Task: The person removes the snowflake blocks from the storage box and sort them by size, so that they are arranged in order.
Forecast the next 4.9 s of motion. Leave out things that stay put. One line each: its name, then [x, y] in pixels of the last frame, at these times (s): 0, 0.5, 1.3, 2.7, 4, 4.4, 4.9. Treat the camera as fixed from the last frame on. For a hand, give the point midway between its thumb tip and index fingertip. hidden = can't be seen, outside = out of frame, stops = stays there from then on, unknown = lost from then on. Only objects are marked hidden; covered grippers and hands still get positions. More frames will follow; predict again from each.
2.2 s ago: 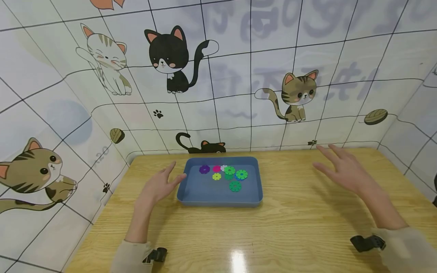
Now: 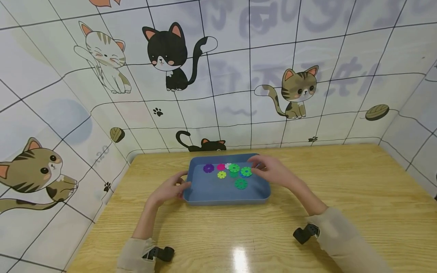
large dark green snowflake block: [241, 184] [241, 184] [245, 184] [277, 157] [278, 163] stops
right hand: [252, 167] [243, 179] [247, 183] [283, 158] [284, 162] [285, 160] [287, 154]

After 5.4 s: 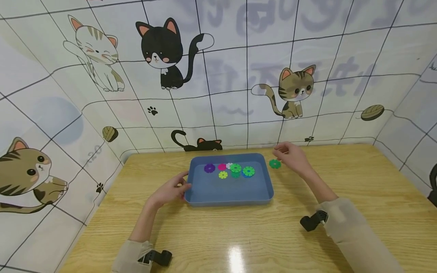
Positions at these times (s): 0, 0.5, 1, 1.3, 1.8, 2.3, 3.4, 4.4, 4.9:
large light green snowflake block: [249, 171] [249, 171] [249, 171] [249, 171] [249, 171] [243, 173] [246, 163] [270, 152] [283, 154]
right hand: [277, 151] [268, 151] [255, 157] [250, 161] [246, 167] [242, 173] [249, 162] [274, 151] [288, 151]

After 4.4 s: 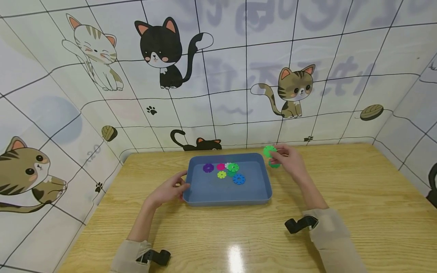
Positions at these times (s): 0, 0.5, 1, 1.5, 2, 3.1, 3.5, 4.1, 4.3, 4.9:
large light green snowflake block: [270, 152] [282, 153] [288, 160] [286, 162] stops
right hand: [273, 151] [288, 151] [294, 158] [293, 161] [294, 158] [260, 155] [245, 167] [238, 177] stops

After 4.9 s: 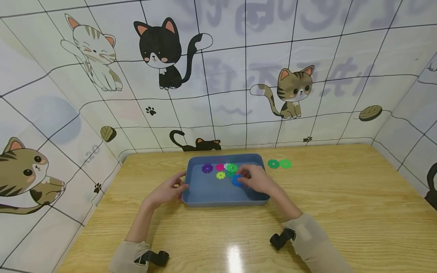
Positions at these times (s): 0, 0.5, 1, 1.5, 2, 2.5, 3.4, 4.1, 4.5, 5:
large blue snowflake block: [237, 180] [247, 168] [268, 158] [286, 158] [298, 163] stops
right hand: [240, 178] [252, 168] [271, 158] [290, 156] [302, 161] [304, 162] [305, 161] [288, 151] [272, 153] [253, 160]

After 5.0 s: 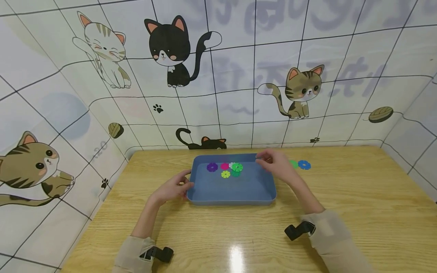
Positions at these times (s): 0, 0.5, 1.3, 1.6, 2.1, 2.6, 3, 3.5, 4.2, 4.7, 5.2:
large light green snowflake block: [238, 167] [238, 167] [238, 169] [237, 171] [245, 164] [262, 161] [280, 159] [311, 160] [319, 165] [317, 166] [314, 166]
right hand: [259, 160] [246, 166] [238, 168] [241, 168] [250, 162] [266, 159] [285, 157] [317, 159] [326, 163] [324, 165] [321, 164]

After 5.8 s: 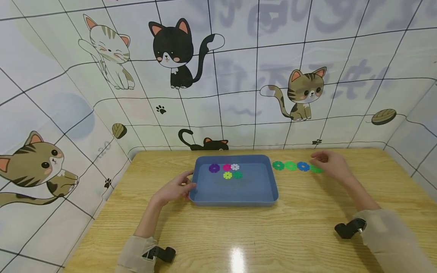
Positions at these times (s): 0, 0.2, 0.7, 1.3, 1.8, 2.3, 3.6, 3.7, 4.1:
large purple snowflake block: [214, 168] [214, 168] [214, 168] [214, 168] [214, 168] [213, 168] [216, 173] [218, 171] [232, 163]
right hand: [314, 159] [305, 158] [277, 157] [244, 166] [227, 169] [217, 168] [217, 170] [219, 169] [233, 162]

